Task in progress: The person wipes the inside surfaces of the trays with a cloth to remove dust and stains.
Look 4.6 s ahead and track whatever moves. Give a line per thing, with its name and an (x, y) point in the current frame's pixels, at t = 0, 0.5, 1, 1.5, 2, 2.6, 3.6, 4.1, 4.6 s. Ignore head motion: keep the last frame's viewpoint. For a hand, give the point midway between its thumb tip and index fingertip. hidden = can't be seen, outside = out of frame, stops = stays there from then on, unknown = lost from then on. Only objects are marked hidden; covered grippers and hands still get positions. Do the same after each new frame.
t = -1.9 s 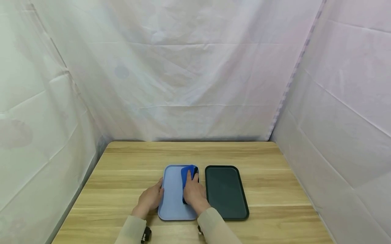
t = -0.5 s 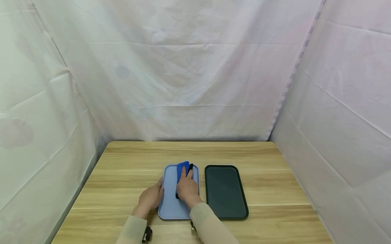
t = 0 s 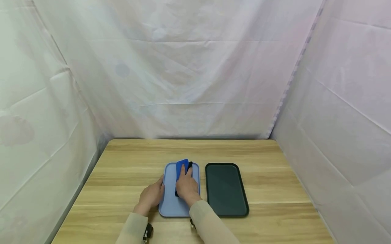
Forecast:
folded blue cloth: (183, 174) (182, 174) (180, 175) (176, 175) (172, 176) (171, 178) (171, 184) (170, 187) (172, 189)
right hand: (181, 173) (180, 173) (178, 173) (174, 174) (169, 174) (169, 178) (168, 184) (168, 187) (169, 190)

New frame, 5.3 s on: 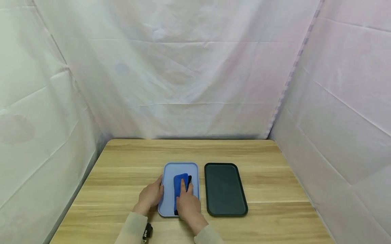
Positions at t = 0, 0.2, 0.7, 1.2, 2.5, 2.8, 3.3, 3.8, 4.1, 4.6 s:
folded blue cloth: (181, 189) (183, 189) (186, 189) (188, 186) (188, 177) (188, 175) (188, 175) (186, 175) (185, 175) (181, 175)
right hand: (179, 189) (181, 189) (184, 189) (186, 186) (187, 175) (186, 174) (186, 174) (184, 173) (183, 177) (179, 176)

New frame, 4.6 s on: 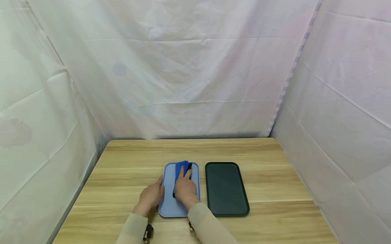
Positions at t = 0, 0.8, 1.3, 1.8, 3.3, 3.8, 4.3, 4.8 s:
folded blue cloth: (181, 175) (176, 175) (173, 176) (170, 176) (170, 186) (170, 188) (172, 189) (177, 189)
right hand: (180, 176) (173, 175) (170, 175) (167, 177) (167, 188) (167, 188) (169, 190) (174, 190)

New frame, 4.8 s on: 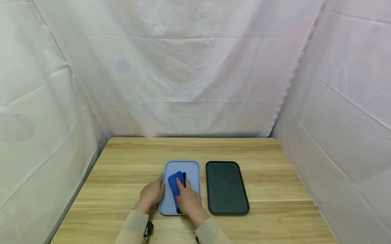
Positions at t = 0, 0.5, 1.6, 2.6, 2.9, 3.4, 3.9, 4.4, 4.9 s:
folded blue cloth: (178, 188) (183, 188) (190, 185) (189, 177) (189, 174) (189, 173) (189, 172) (188, 175) (192, 177)
right hand: (175, 188) (180, 188) (187, 185) (187, 175) (187, 172) (186, 170) (186, 170) (186, 172) (190, 173)

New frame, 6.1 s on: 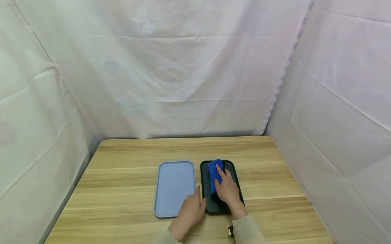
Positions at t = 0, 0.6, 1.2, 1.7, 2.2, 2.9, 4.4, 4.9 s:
folded blue cloth: (216, 177) (219, 175) (220, 176) (218, 175) (213, 174) (212, 175) (213, 185) (213, 186)
left hand: (202, 194) (204, 199) stops
right hand: (215, 173) (219, 172) (220, 172) (218, 172) (212, 172) (209, 173) (209, 185) (209, 186)

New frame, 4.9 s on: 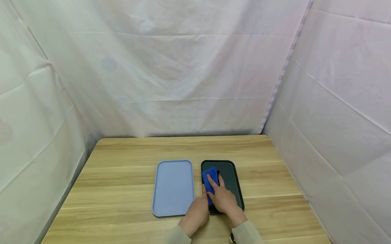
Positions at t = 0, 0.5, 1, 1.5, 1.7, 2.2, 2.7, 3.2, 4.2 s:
folded blue cloth: (211, 185) (215, 186) (220, 187) (226, 187) (227, 187) (228, 186) (227, 183) (226, 179) (225, 174)
right hand: (207, 185) (212, 186) (217, 187) (223, 188) (224, 187) (226, 185) (224, 182) (224, 178) (223, 172)

